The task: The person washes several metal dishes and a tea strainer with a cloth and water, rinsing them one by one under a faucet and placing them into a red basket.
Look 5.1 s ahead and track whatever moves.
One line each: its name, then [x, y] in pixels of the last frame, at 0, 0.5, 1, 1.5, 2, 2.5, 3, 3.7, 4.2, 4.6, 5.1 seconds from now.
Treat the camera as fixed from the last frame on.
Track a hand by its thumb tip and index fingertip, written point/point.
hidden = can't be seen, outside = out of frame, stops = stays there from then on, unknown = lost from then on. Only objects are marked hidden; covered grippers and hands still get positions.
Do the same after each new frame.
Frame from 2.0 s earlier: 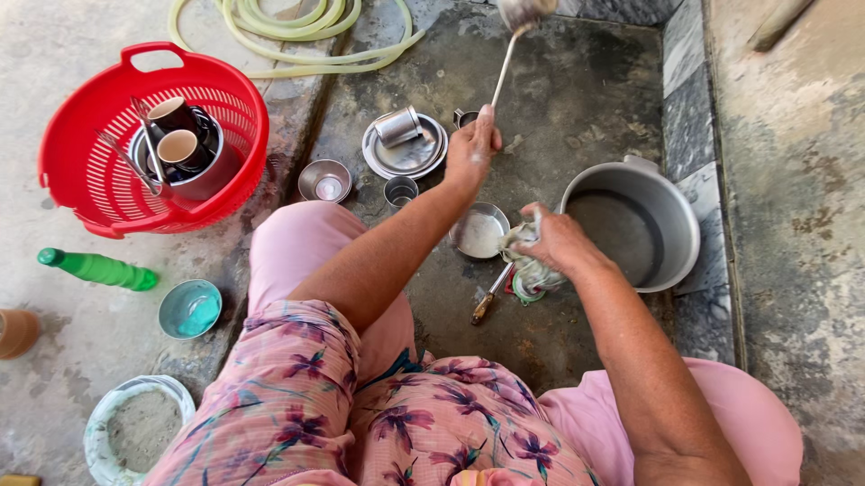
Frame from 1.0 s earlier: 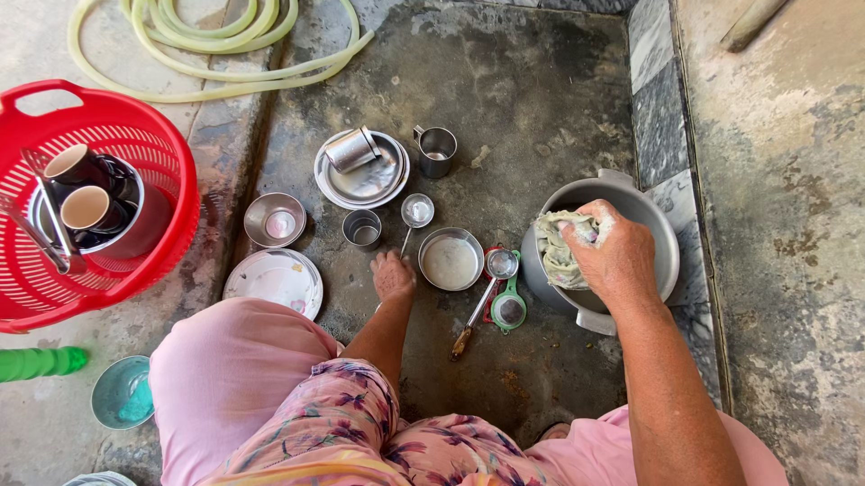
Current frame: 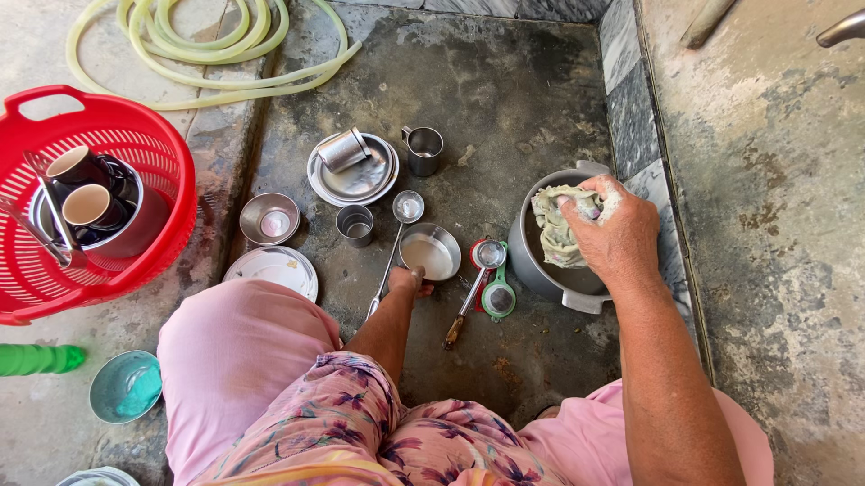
long steel ladle: [408, 207] [408, 207] [408, 207] [408, 207] [408, 207] [408, 207] [408, 207] [410, 184] [553, 207] [593, 279] [619, 256]
pale green dishcloth: [562, 223] [550, 205] [479, 225] [515, 216] [535, 196] [501, 207] [515, 199] [586, 194] [596, 168] [596, 251] [625, 233]
shallow steel bowl: [430, 252] [446, 211] [454, 213] stops
left hand: [424, 270]/[420, 273] [451, 231]/[449, 234] [463, 197]/[488, 205] [492, 212]/[499, 212] [364, 238]/[363, 225] [389, 218]/[382, 206] [448, 294]/[439, 280] [394, 239]/[391, 248] [472, 219]/[458, 222] [522, 261]/[501, 255] [536, 264]/[522, 262]
right hand: [564, 204]/[576, 196] [557, 181]/[568, 176] [479, 200]/[508, 187] [517, 193]/[514, 196] [552, 172]/[549, 170] [502, 187]/[506, 187] [525, 181]/[527, 177] [640, 173]/[597, 160] [589, 184]/[605, 146] [595, 267]/[572, 239] [630, 225]/[654, 212]

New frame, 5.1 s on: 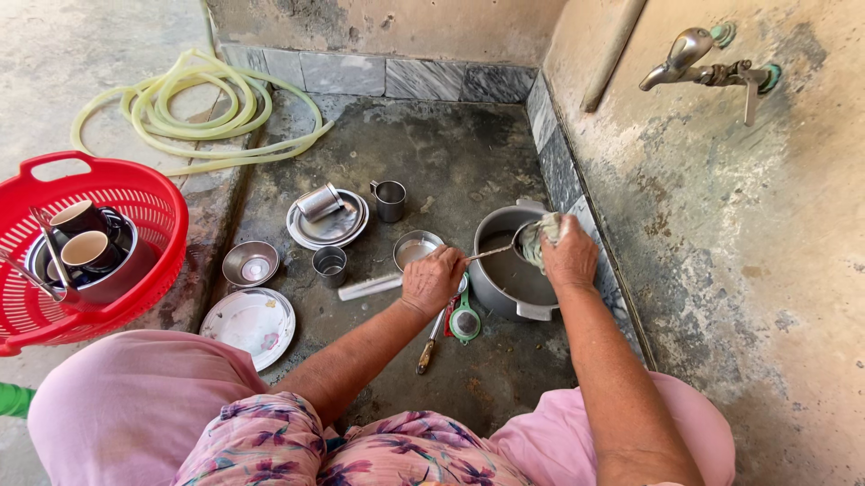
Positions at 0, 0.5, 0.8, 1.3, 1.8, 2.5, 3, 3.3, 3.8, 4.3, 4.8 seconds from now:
long steel ladle: [526, 243] [474, 214] [449, 217] [404, 205] [326, 177] [384, 212] [430, 240] [404, 268] [390, 280] stops
pale green dishcloth: [542, 239] [501, 222] [470, 226] [439, 247] [459, 312] [464, 232] [471, 246] [499, 244] [518, 233] [519, 241] [477, 224]
small wooden-handled ladle: [435, 331] [435, 331] [435, 331] [435, 331] [435, 331] [435, 331] [435, 331] [435, 331] [435, 331] [441, 303] [448, 256]
left hand: [467, 260]/[457, 262] [473, 229]/[468, 216] [443, 217]/[449, 211] [399, 208]/[427, 208] [331, 180]/[363, 184] [481, 259]/[484, 264] [451, 229]/[446, 229] [403, 286]/[398, 280] [420, 312]/[414, 297] [434, 312]/[433, 311] [429, 268]/[438, 264]
right hand: [543, 231]/[560, 219] [486, 216]/[508, 208] [451, 229]/[478, 212] [427, 246]/[442, 237] [465, 322]/[453, 297] [447, 228]/[458, 208] [479, 228]/[468, 225] [499, 224]/[504, 218] [527, 214]/[526, 207] [508, 228]/[525, 215] [470, 246]/[485, 214]

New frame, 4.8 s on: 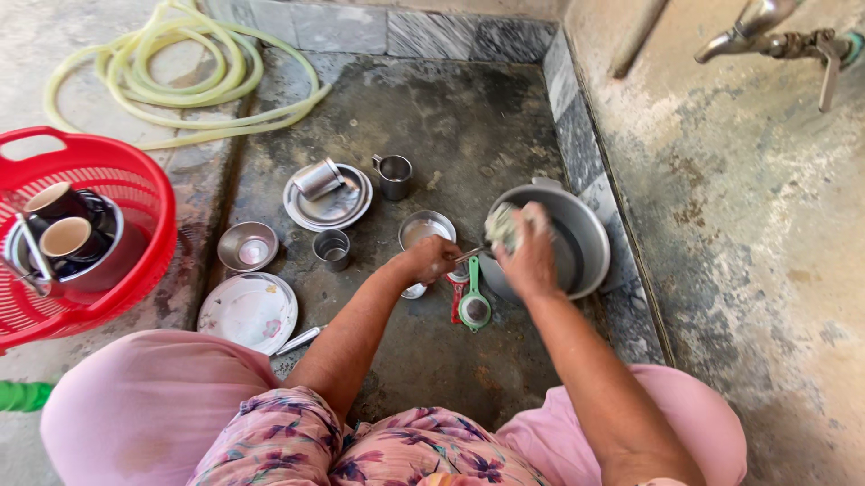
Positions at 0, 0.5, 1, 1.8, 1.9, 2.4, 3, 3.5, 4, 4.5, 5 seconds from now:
pale green dishcloth: [504, 225] [517, 267] [519, 258] [523, 241] [532, 241] [465, 255] [486, 286] [549, 260] [529, 245] [500, 227] [517, 250]
small wooden-handled ladle: [468, 254] [492, 265] [529, 186] [433, 202] [435, 211] [404, 215] [443, 216] [475, 219] [508, 307] [510, 319] [505, 278]
left hand: [448, 268]/[457, 264] [470, 259]/[476, 256] [495, 242]/[508, 242] [467, 214]/[478, 236] [459, 215]/[470, 240] [428, 212]/[452, 232] [475, 211]/[481, 236] [499, 214]/[500, 229] [500, 220]/[510, 221] [484, 220]/[498, 213] [474, 212]/[484, 212]
right hand: [495, 249]/[514, 215] [501, 271]/[514, 267] [504, 236]/[503, 252] [562, 208]/[546, 219] [571, 202]/[554, 209] [473, 242]/[473, 243] [491, 216]/[483, 231] [557, 191]/[553, 200] [570, 193]/[534, 204] [489, 222]/[513, 197] [523, 218]/[502, 226]

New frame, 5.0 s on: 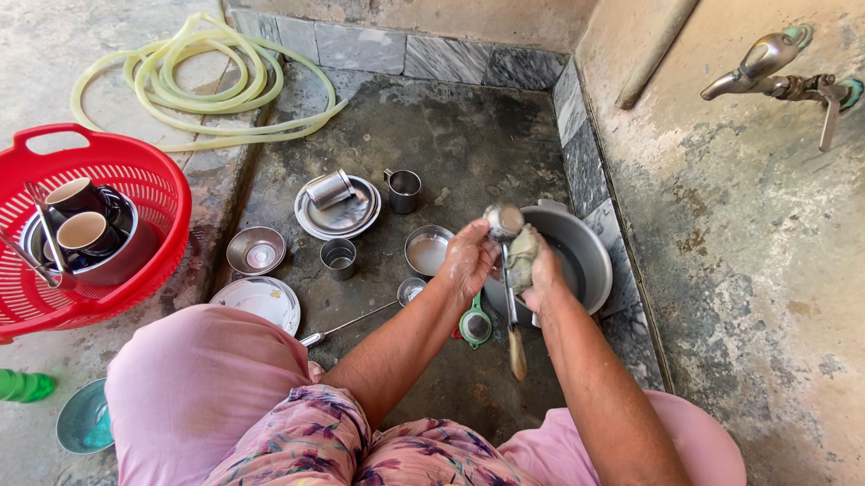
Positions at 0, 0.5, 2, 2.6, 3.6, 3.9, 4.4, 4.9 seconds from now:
pale green dishcloth: [522, 259] [490, 287] [551, 263] [607, 249] [490, 274] [498, 277] [503, 271] [540, 235]
small wooden-handled ladle: [510, 286] [486, 294] [364, 305] stops
green tea strainer: [476, 324] [476, 324] [476, 324] [466, 308] [498, 233] [511, 233] [512, 230] [503, 259]
left hand: [482, 220]/[492, 220] [467, 208]/[477, 210] [450, 303]/[448, 285] [465, 317]/[459, 312] [483, 221]/[511, 244] [494, 219]/[522, 234] [502, 227]/[520, 245] [498, 235]/[513, 246]
right hand: [530, 229]/[508, 236] [489, 255]/[481, 259] [549, 228]/[556, 229] [620, 243]/[630, 228] [487, 289]/[482, 271] [495, 266]/[498, 254] [497, 282]/[492, 264] [554, 228]/[546, 231]

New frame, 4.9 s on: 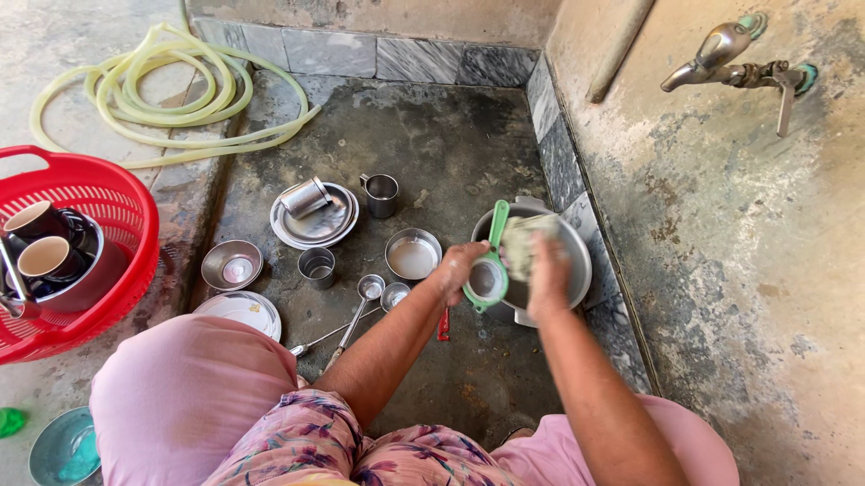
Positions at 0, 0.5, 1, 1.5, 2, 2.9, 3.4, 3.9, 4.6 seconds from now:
pale green dishcloth: [524, 243] [559, 236] [466, 281] [464, 296] [517, 252] [601, 247] [579, 254] [496, 293] [482, 270]
green tea strainer: [488, 270] [501, 309] [456, 282] [406, 281] [360, 287] stops
red tea strainer: [443, 324] [443, 324] [443, 324] [443, 324] [443, 324] [443, 324] [455, 285] [481, 268] [456, 278]
left hand: [483, 245]/[498, 255] [514, 288]/[516, 291] [459, 255]/[480, 258] [392, 266]/[389, 274] [420, 299]/[414, 301] [438, 314]/[431, 311] [439, 329]/[435, 322] [477, 308]/[472, 303] [443, 245]/[470, 258]
right hand: [537, 236]/[530, 238] [557, 234]/[547, 237] [454, 298]/[468, 268] [466, 282]/[466, 284] [519, 236]/[519, 235] [608, 245]/[617, 232] [586, 243]/[601, 233] [488, 274]/[493, 267] [487, 271]/[492, 245]

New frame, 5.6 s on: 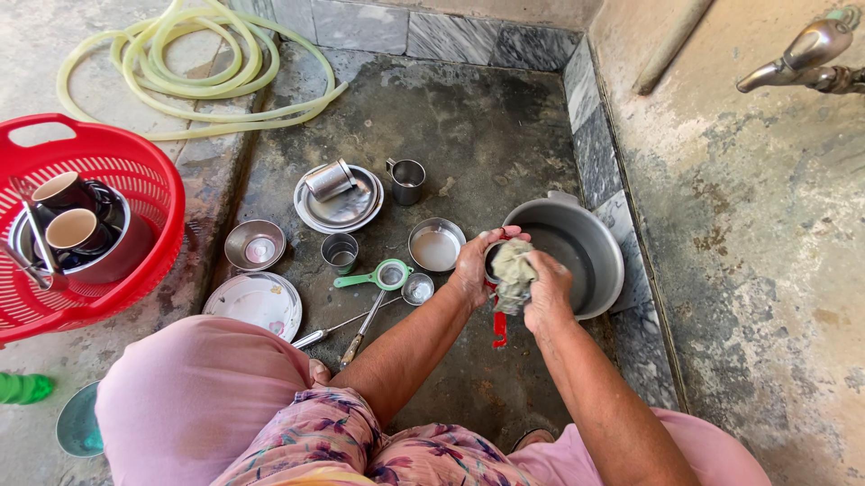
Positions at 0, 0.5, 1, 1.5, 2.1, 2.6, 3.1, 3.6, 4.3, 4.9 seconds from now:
pale green dishcloth: [512, 273] [529, 232] [492, 307] [521, 251] [554, 270] [531, 265] [532, 265] [532, 257] [393, 214] [231, 319]
shallow steel bowl: [437, 244] [437, 244] [437, 244] [437, 244] [437, 244] [434, 239] [431, 225] [427, 225] [378, 193] [234, 321]
red tea strainer: [499, 304] [511, 304] [473, 257] [467, 265] [487, 331] [479, 318] stops
left hand: [498, 231]/[521, 231] [507, 233]/[518, 237] [465, 221]/[464, 228] [471, 218]/[494, 234] [495, 282]/[491, 287] [450, 277]/[448, 262] [450, 241]/[449, 244] [418, 234]/[401, 225] [345, 242]/[352, 232] [244, 338]/[240, 338]
right hand: [528, 252]/[526, 251] [526, 237]/[538, 226] [484, 302]/[493, 284] [517, 268]/[524, 242] [562, 254]/[562, 248] [531, 248]/[534, 242] [531, 249]/[532, 243] [545, 230]/[538, 231] [430, 230]/[435, 198] [582, 271]/[576, 251]

